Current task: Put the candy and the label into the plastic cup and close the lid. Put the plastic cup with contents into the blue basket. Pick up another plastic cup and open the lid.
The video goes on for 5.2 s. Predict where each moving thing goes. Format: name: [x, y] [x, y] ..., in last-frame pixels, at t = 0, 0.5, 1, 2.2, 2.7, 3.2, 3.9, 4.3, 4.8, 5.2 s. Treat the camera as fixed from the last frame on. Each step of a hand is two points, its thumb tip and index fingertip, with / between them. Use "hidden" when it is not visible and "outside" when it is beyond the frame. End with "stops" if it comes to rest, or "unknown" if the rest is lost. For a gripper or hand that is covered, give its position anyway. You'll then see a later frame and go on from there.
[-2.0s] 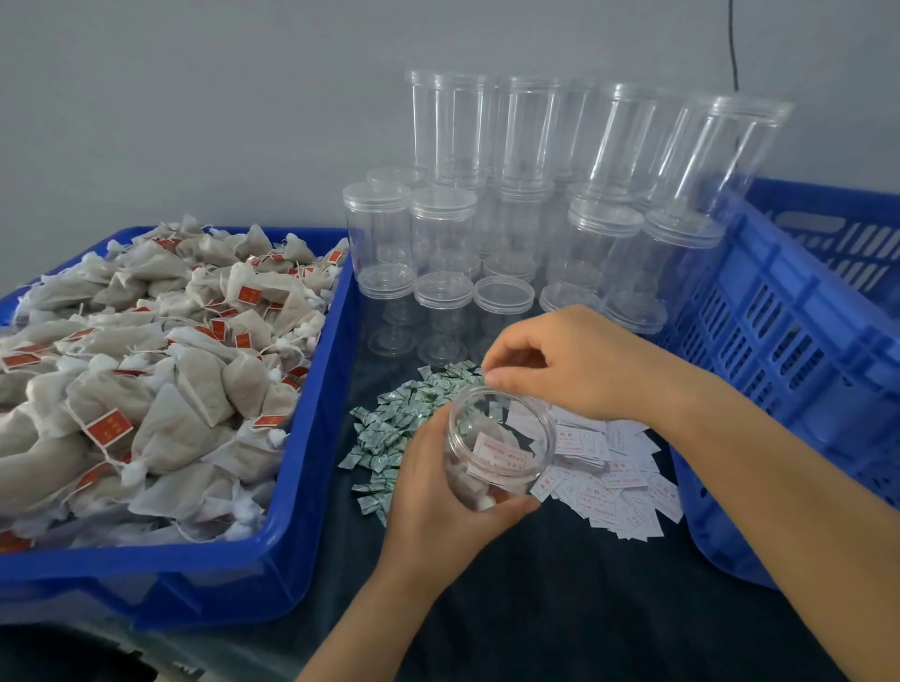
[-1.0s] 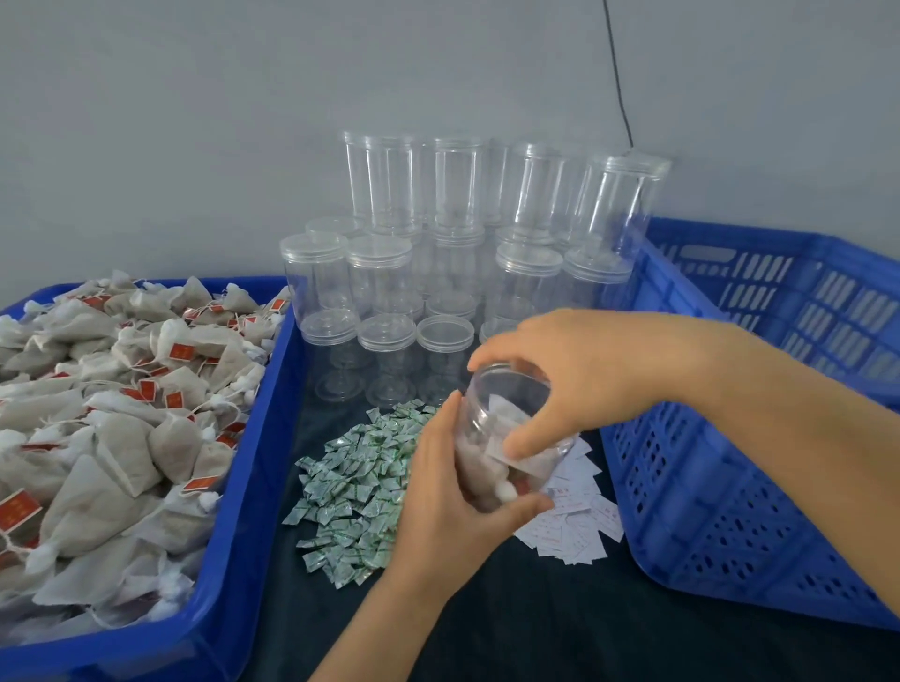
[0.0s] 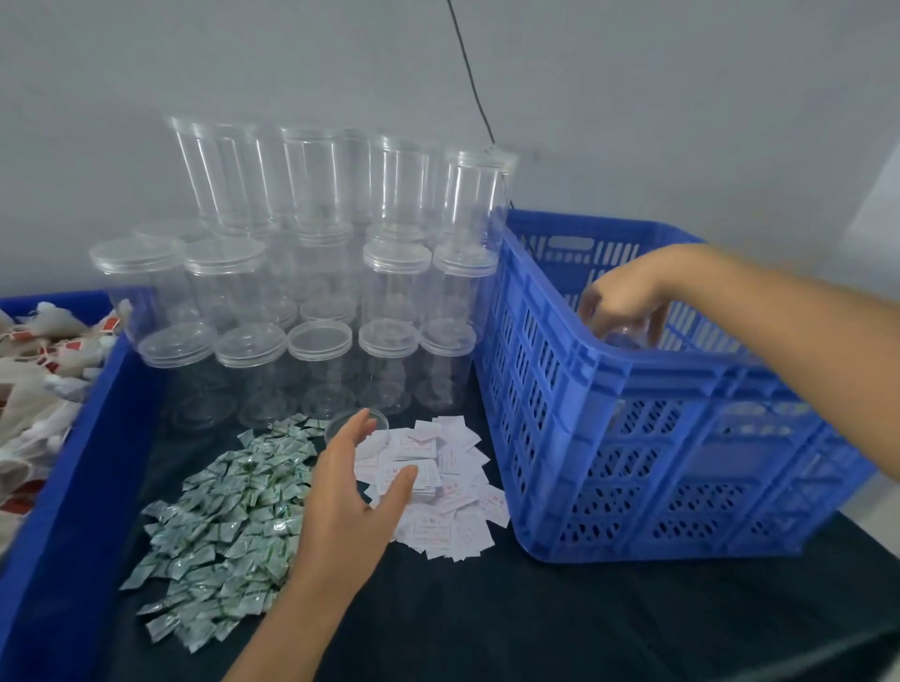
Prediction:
clear plastic cup: [474, 202] [474, 202] [474, 202] [455, 191] [330, 389] [313, 505] [311, 517] [308, 508] [279, 474] [250, 455]
clear plastic screw lid: [481, 157] [481, 157] [481, 157] [459, 141] [314, 337] [312, 468] [344, 501] [327, 490] [339, 374] [345, 410]
left hand: [409, 472]/[373, 411] [410, 460]/[377, 402] [425, 453]/[391, 392] [365, 414]/[329, 357] [400, 421]/[293, 338] [358, 538]/[305, 449] [331, 570]/[314, 465] [343, 555]/[319, 450] [316, 527]/[263, 418] [304, 491]/[209, 406]

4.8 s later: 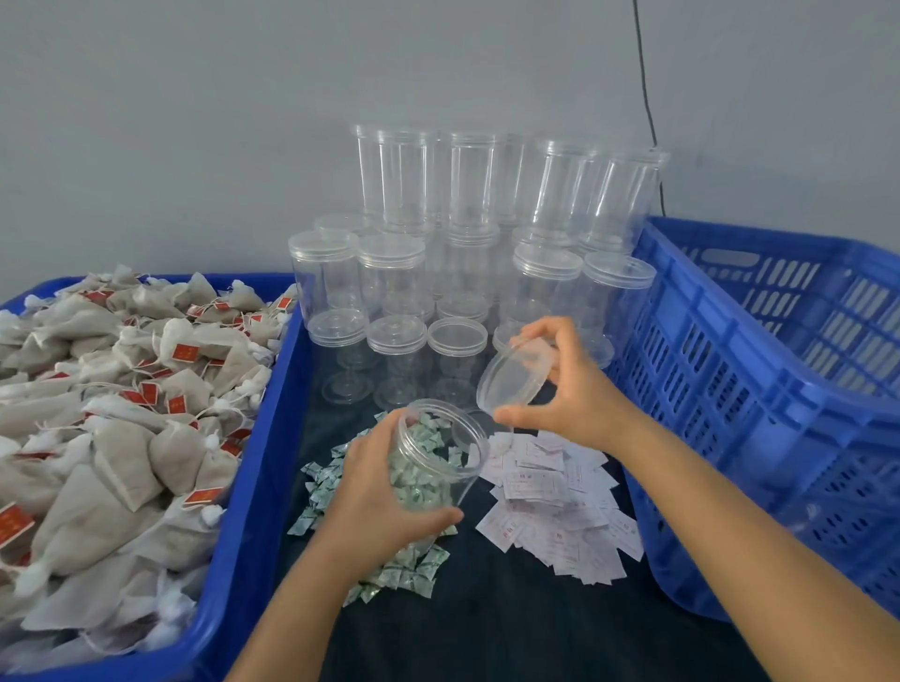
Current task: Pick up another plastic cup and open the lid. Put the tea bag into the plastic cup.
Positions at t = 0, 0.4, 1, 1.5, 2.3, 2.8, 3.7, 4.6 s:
clear plastic cup: [432, 461] [409, 438] [391, 422] [129, 390] [129, 421] [154, 419] [178, 417] [196, 429]
clear plastic screw lid: [515, 377] [485, 409] [463, 423] [431, 443] stops
white tea bag with red tag: hidden hidden hidden hidden [172, 236] [128, 349] [198, 460] [177, 469]
left hand: [466, 520]/[424, 407] [454, 482]/[385, 389] [461, 468]/[361, 359] [230, 414]/[33, 324] [215, 449]/[32, 366] [240, 438]/[53, 360] [258, 448]/[78, 363] [270, 452]/[110, 359]
right hand: [487, 418]/[515, 340] [456, 422]/[494, 404] [393, 399]/[419, 372] [211, 438]/[194, 408] [198, 218]/[194, 226] [119, 324]/[124, 323] [188, 413]/[201, 425] [167, 408]/[141, 424]

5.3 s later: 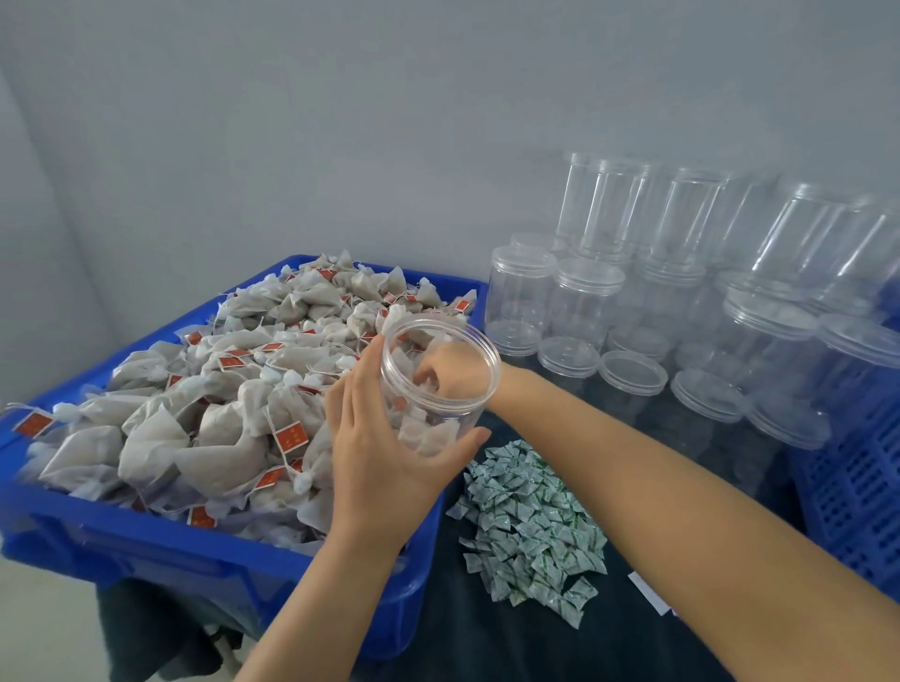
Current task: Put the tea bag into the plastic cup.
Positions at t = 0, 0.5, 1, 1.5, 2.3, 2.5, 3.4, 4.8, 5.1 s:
clear plastic cup: [436, 389] [440, 394] [444, 395] [449, 396] [446, 402] [455, 406] stops
white tea bag with red tag: hidden hidden [476, 377] [449, 270] [443, 421] [448, 434] [457, 441] stops
left hand: [483, 437]/[392, 330] [488, 442]/[395, 332] [495, 449]/[403, 332] [500, 454]/[407, 338] [496, 455]/[409, 342] [503, 460]/[423, 343] [499, 456]/[418, 340] stops
right hand: [427, 396]/[417, 379] [437, 387]/[440, 377] [472, 364]/[478, 366] [449, 255]/[458, 252] [431, 372]/[452, 385] [445, 401]/[437, 393] [438, 410]/[427, 415] [424, 376]/[422, 372] [429, 320]/[427, 328]

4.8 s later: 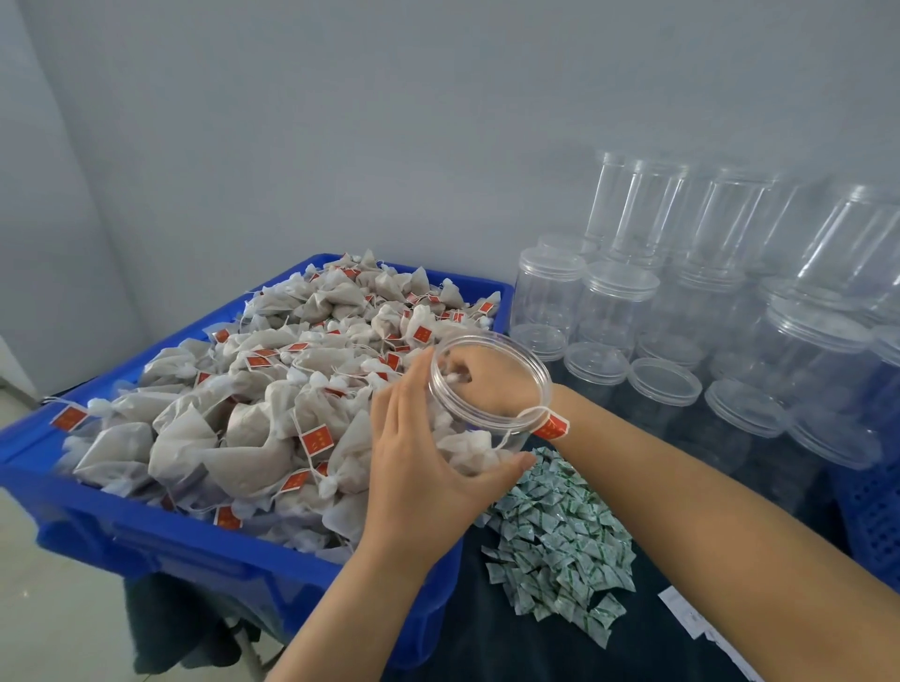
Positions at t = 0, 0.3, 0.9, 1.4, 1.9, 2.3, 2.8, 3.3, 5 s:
clear plastic cup: [482, 409] [485, 410] [478, 406] [473, 405] [494, 416] [492, 415] [510, 424] [490, 413] [490, 414]
white tea bag with red tag: hidden [482, 340] [467, 271] [480, 376] [485, 430] [481, 436] [496, 458] [480, 443] hidden
left hand: [533, 466]/[446, 345] [536, 465]/[444, 343] [534, 462]/[441, 348] [531, 458]/[432, 342] [540, 470]/[453, 350] [539, 472]/[448, 348] [551, 487]/[467, 352] [540, 468]/[449, 346] [539, 466]/[449, 363]
right hand: [450, 380]/[447, 376] [456, 324]/[454, 332] [442, 258]/[435, 252] [454, 352]/[462, 355] [477, 374]/[506, 387] [470, 394]/[495, 404] [489, 418]/[498, 435] [478, 395]/[493, 420] [338, 319]/[361, 338]

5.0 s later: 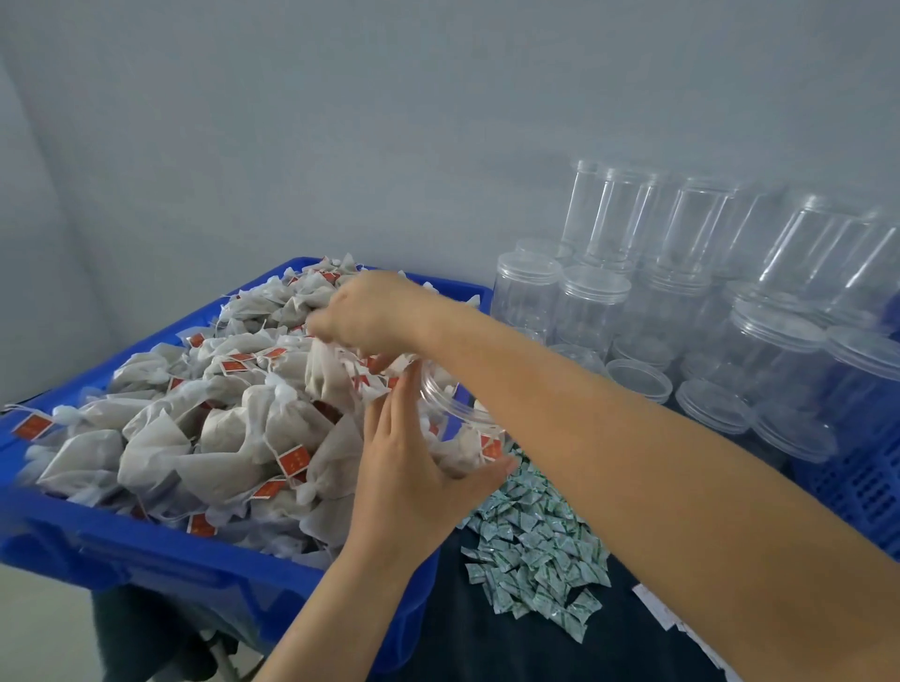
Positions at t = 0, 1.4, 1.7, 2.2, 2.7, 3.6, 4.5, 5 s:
white tea bag with red tag: [329, 373] [460, 430] [460, 426] [457, 442] [457, 441] [441, 443] hidden hidden
right hand: [315, 323]/[339, 341] [436, 404]/[412, 412] [439, 387]/[434, 404] [428, 420]/[432, 438] [442, 391]/[437, 421] [432, 367]/[428, 356] [415, 389]/[409, 388] [423, 409]/[405, 411]

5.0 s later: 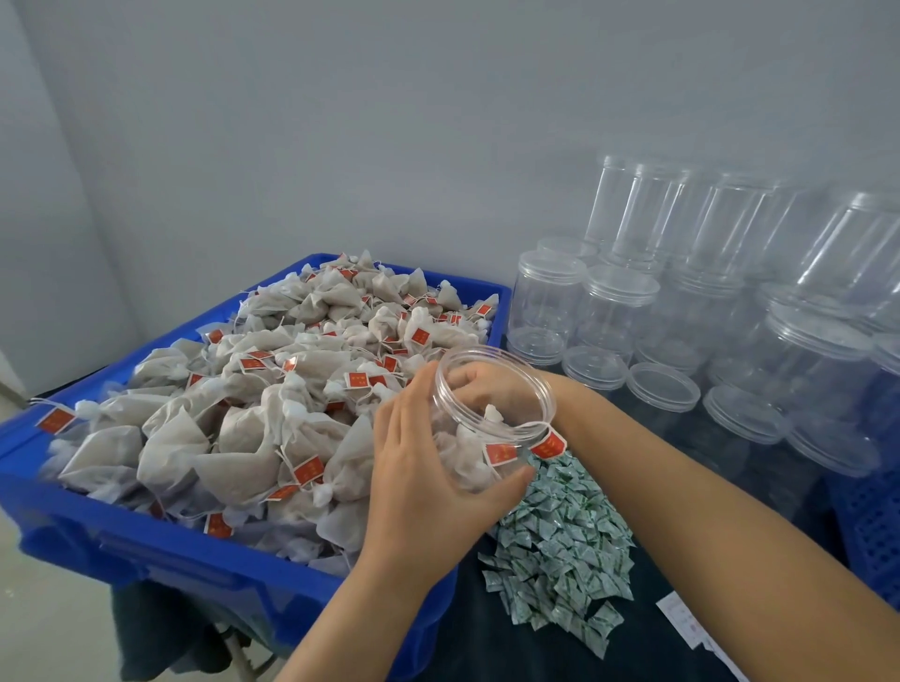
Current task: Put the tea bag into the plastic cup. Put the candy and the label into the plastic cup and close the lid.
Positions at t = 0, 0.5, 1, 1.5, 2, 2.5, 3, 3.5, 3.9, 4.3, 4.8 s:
clear plastic cup: [487, 422] [493, 424] [491, 424] [492, 422] [485, 424] [491, 428] [487, 424] [486, 426] [490, 426] [490, 418] [555, 446]
white tea bag with red tag: hidden [485, 393] [486, 275] [507, 300] [483, 391] [484, 435] [480, 445] [482, 451] [475, 448] [475, 439] [534, 454]
left hand: [537, 479]/[448, 355] [540, 481]/[451, 359] [547, 486]/[459, 361] [544, 483]/[456, 361] [543, 479]/[443, 360] [545, 486]/[452, 360] [543, 480]/[456, 374] [543, 479]/[451, 368] [548, 487]/[447, 362] [549, 488]/[460, 362] [619, 539]/[522, 371]
right hand: [442, 411]/[423, 413] [444, 390]/[436, 395] [485, 268]/[451, 255] [487, 300]/[490, 261] [452, 404]/[455, 373] [463, 402]/[456, 416] [474, 381]/[487, 464] [465, 350]/[504, 454] [535, 332]/[510, 378] [531, 508]/[535, 482] [525, 526]/[534, 510]

